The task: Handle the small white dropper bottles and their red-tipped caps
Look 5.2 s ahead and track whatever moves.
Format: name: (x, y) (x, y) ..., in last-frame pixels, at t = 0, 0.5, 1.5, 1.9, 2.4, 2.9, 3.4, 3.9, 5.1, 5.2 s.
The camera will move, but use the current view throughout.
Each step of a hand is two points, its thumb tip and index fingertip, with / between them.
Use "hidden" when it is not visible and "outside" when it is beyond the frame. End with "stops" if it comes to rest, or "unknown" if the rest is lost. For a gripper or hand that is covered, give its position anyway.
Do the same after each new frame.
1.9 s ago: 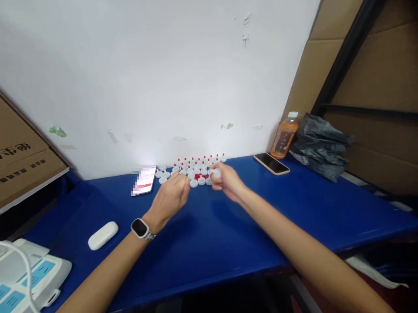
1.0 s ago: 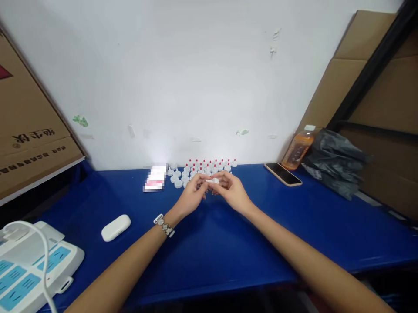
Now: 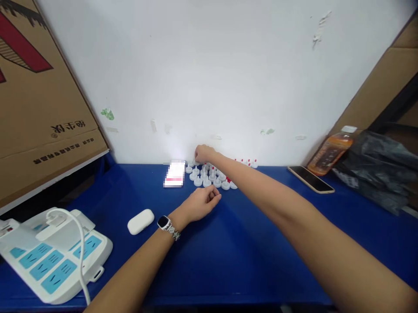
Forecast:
white dropper nozzle cap: (207, 164) (206, 162) (237, 183) (236, 184) (244, 182) (251, 181) (258, 180) (209, 163) (200, 163) (200, 163)
left hand: (222, 196)/(219, 201) (223, 198)/(221, 202) (241, 186)/(234, 183) (236, 185)/(234, 182) (244, 193)/(242, 200) (236, 173)/(234, 177) (230, 183)/(227, 187) (224, 195)/(220, 203) stops
right hand: (200, 162)/(196, 159) (207, 164)/(207, 163) (239, 179)/(235, 181) (241, 179)/(242, 187) (240, 179)/(241, 189) unknown

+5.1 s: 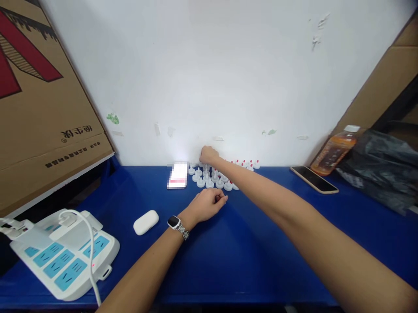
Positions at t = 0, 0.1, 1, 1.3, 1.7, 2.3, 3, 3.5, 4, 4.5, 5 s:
white dropper nozzle cap: hidden hidden hidden (213, 159) (247, 175) (256, 195) (274, 176) (265, 178) (263, 184) hidden hidden
left hand: (228, 198)/(224, 204) (228, 198)/(224, 205) (227, 195)/(222, 202) (225, 193)/(222, 202) (232, 189)/(230, 197) (253, 194)/(250, 199) (232, 166)/(228, 177) (244, 178)/(240, 183) (252, 194)/(247, 199) (233, 191)/(228, 198) (232, 188)/(229, 197)

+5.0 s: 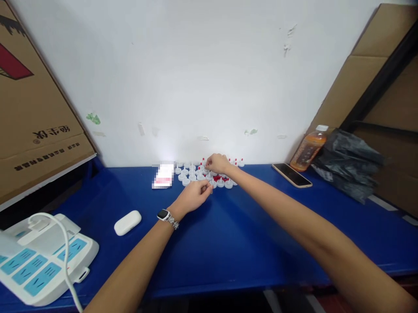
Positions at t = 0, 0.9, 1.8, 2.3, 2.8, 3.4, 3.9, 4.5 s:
white dropper nozzle cap: (206, 170) (233, 197) (247, 178) (241, 190) (234, 188) (246, 174) hidden hidden
white dropper nozzle cap: hidden hidden hidden hidden hidden (244, 163) (239, 164) (247, 177)
left hand: (214, 187)/(212, 195) (230, 192)/(228, 196) (222, 166)/(218, 171) (237, 195)/(236, 185) (239, 194)/(236, 187) (239, 198)/(235, 201) (237, 199)/(233, 203) (230, 184)/(229, 189)
right hand: (207, 167)/(208, 168) (227, 181)/(227, 187) (244, 173)/(242, 178) (241, 171)/(234, 181) (237, 184)/(239, 187) (247, 171)/(246, 172) (235, 164)/(236, 164) (245, 164)/(242, 171)

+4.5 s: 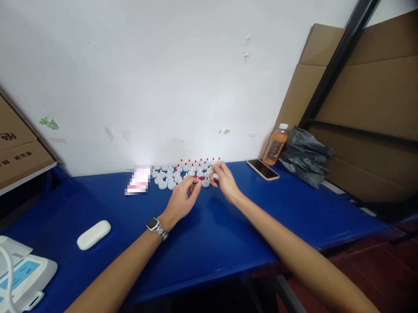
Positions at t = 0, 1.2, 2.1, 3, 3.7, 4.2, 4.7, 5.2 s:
white dropper nozzle cap: (216, 176) (219, 176) (203, 183) (220, 163) hidden hidden hidden hidden
white dropper nozzle cap: hidden hidden hidden hidden (220, 162) (217, 168) (210, 195) (216, 172)
left hand: (201, 184)/(201, 188) (179, 169)/(180, 183) (209, 190)/(204, 187) (213, 190)/(210, 195) (211, 193)/(209, 198) (204, 186)/(203, 192) (207, 189)/(204, 197) (192, 172)/(192, 187)
right hand: (214, 164)/(213, 170) (218, 170)/(215, 176) (203, 175)/(200, 173) (220, 161)/(220, 162) (219, 160)/(219, 160) (218, 162)/(218, 166) (205, 179)/(208, 193) (214, 174)/(214, 184)

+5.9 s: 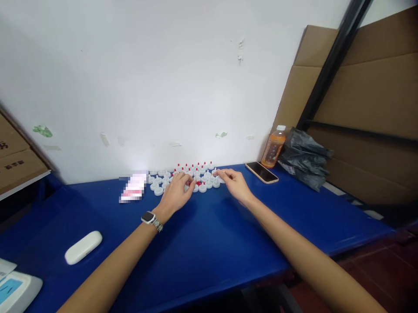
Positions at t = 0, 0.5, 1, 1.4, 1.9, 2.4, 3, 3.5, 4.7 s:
white dropper nozzle cap: (218, 177) (210, 165) hidden hidden hidden hidden hidden hidden hidden
white dropper nozzle cap: hidden hidden hidden (216, 164) (213, 162) (208, 198) (209, 187) (211, 187) (205, 184)
small red tip cap: hidden hidden hidden (216, 160) (213, 156) (203, 191) hidden hidden hidden
left hand: (196, 181)/(193, 185) (202, 198)/(199, 204) (202, 200)/(200, 205) (203, 200)/(200, 205) (200, 199)/(199, 203) (197, 193)/(197, 191) (183, 179)/(184, 192) (194, 174)/(191, 177) (202, 194)/(200, 191)
right hand: (218, 171)/(214, 175) (212, 163)/(210, 163) (210, 168)/(208, 169) (213, 163)/(214, 163) (213, 157)/(213, 158) (201, 183)/(203, 194) (209, 179)/(207, 186) (204, 181)/(205, 192) (206, 179)/(206, 180)

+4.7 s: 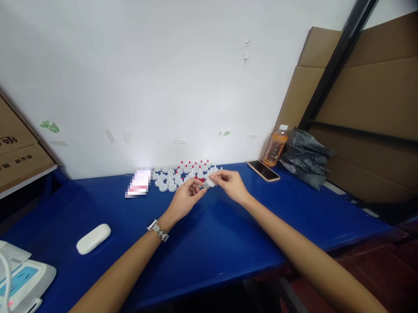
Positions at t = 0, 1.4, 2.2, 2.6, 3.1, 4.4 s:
white dropper nozzle cap: hidden hidden (180, 164) (200, 194) (203, 199) (219, 173)
left hand: (207, 190)/(205, 187) (184, 196)/(184, 204) (180, 196)/(179, 204) (187, 190)/(188, 194) (199, 192)/(202, 196) (200, 168)/(195, 177)
right hand: (211, 176)/(211, 177) (205, 160)/(205, 160) (179, 161)/(179, 162) (197, 183)/(195, 187) (198, 188)/(197, 190) (218, 170)/(217, 172)

